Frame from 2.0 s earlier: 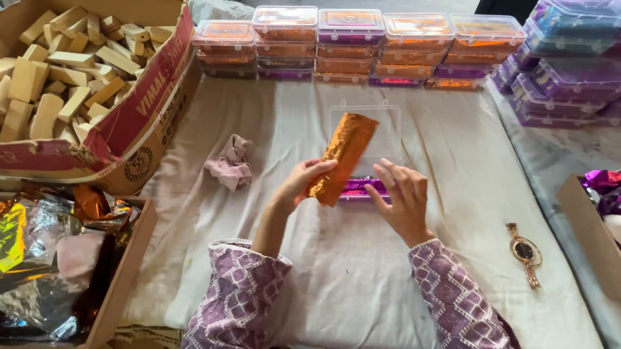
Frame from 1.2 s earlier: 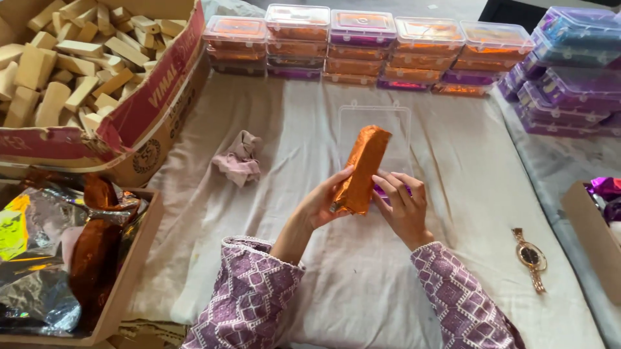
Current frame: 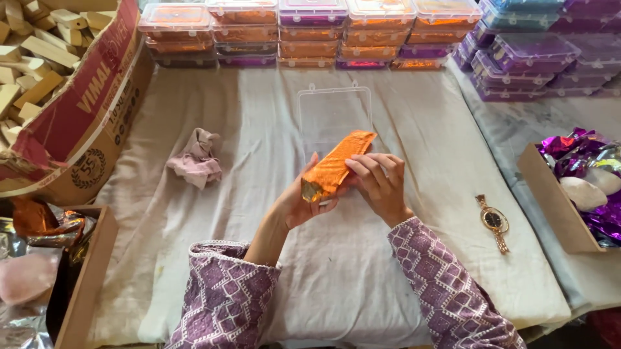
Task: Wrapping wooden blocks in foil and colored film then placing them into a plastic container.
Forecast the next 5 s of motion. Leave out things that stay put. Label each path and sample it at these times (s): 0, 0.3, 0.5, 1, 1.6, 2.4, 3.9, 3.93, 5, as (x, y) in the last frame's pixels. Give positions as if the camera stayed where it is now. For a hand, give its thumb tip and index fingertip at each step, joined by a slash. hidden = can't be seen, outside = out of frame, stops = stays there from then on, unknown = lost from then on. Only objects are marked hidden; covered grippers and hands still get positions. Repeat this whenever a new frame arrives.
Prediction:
orange foil-wrapped block: (337, 166) (345, 154) (333, 149) (327, 154) (325, 151) (321, 152) (323, 152) (322, 152) (331, 154)
left hand: (311, 156)/(341, 167) (278, 149)/(282, 149) (271, 150)/(273, 147) (283, 157)/(282, 153) (285, 159)/(282, 155) (284, 159)/(281, 155) (308, 172)/(299, 155) (308, 172)/(299, 156) (293, 164)/(285, 153)
right hand: (353, 173)/(350, 159) (360, 162)/(360, 141) (355, 153)/(350, 132) (344, 158)/(334, 141) (337, 151)/(334, 142) (332, 148)/(331, 142) (358, 152)/(354, 149) (358, 153)/(354, 150) (366, 142)/(367, 127)

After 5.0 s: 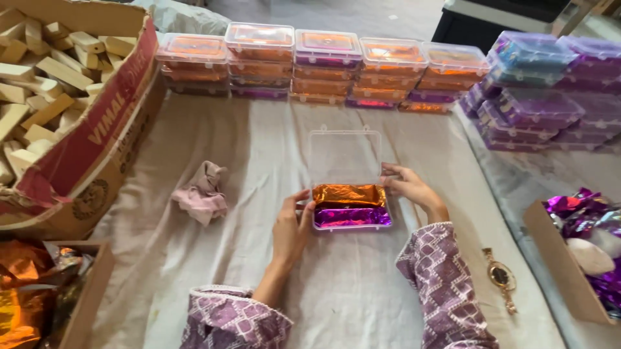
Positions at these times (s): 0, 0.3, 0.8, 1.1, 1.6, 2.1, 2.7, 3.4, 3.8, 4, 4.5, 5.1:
crumpled pink cloth: (202, 194) (202, 194) (202, 194) (202, 194) (202, 194) (202, 194) (225, 174) (400, 203) (359, 213) (378, 206) (357, 201) (363, 195)
left hand: (312, 201)/(304, 188) (323, 204)/(317, 191) (306, 197)/(292, 183) (316, 199)/(298, 185) (321, 201)/(307, 184) (267, 181)/(264, 169) (215, 180)/(217, 172) (347, 238)/(326, 180) (342, 234)/(322, 179) stops
right hand: (382, 181)/(382, 165) (380, 180)/(377, 165) (391, 188)/(382, 180) (394, 186)/(380, 183) (383, 195)/(376, 186) (363, 221)/(362, 203) (365, 218)/(364, 203) (395, 213)/(397, 192) (362, 227)/(357, 210) (374, 217)/(369, 202) (363, 217)/(356, 206) (366, 212)/(363, 201)

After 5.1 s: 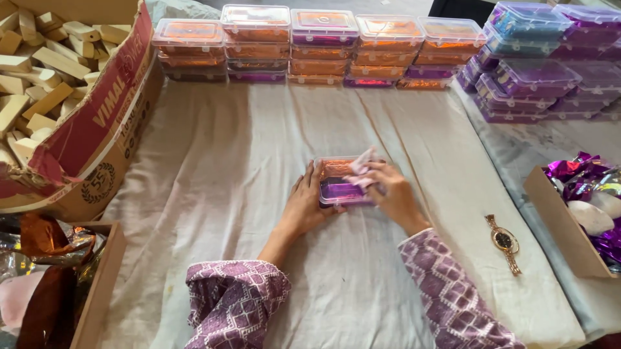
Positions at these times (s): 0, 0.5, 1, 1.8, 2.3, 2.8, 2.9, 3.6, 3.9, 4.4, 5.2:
crumpled pink cloth: (362, 170) (342, 177) (379, 165) (329, 178) (333, 171) (354, 177) (329, 183) (333, 179) (377, 171) (374, 164) (345, 172)
right hand: (366, 187)/(362, 177) (347, 197)/(337, 178) (374, 180)/(371, 167) (333, 201)/(327, 178) (338, 194)/(330, 173) (355, 195)/(352, 183) (336, 203)/(331, 188) (334, 204)/(326, 183) (368, 187)/(366, 177) (362, 177)/(358, 170) (344, 192)/(337, 171)

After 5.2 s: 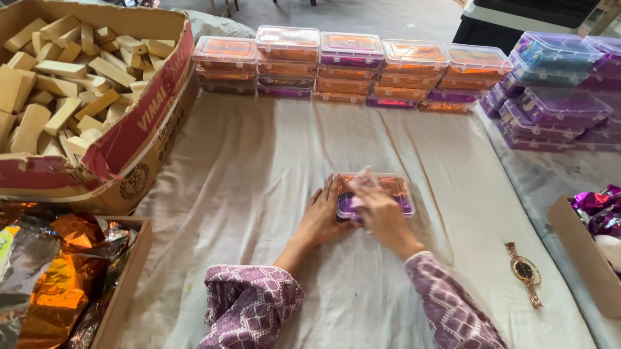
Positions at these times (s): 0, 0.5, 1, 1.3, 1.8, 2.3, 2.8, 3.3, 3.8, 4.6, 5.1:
crumpled pink cloth: (363, 186) (380, 181) (344, 192) (401, 200) (346, 196) (381, 185) (393, 190) (346, 199) (366, 180) (348, 187) (396, 190)
right hand: (360, 206)/(354, 185) (376, 192)/(374, 173) (345, 213)/(338, 188) (397, 214)/(390, 199) (349, 214)/(341, 191) (375, 196)/(371, 179) (391, 203)/(381, 188) (352, 217)/(341, 196) (364, 197)/(359, 179) (349, 202)/(343, 184) (391, 201)/(384, 184)

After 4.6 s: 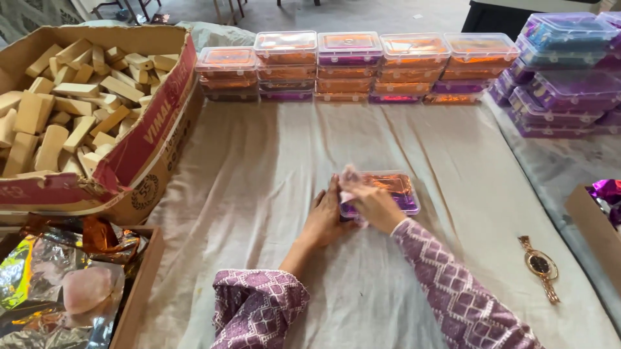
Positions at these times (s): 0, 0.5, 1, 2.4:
crumpled pink cloth: (350, 184) (399, 183) (372, 198) (422, 200)
left hand: (359, 226)/(331, 176) (364, 226)/(330, 175) (359, 223)/(328, 173) (379, 225)/(382, 186)
right hand: (352, 199)/(345, 181) (395, 195)/(386, 179) (382, 216)/(365, 196) (426, 194)/(422, 182)

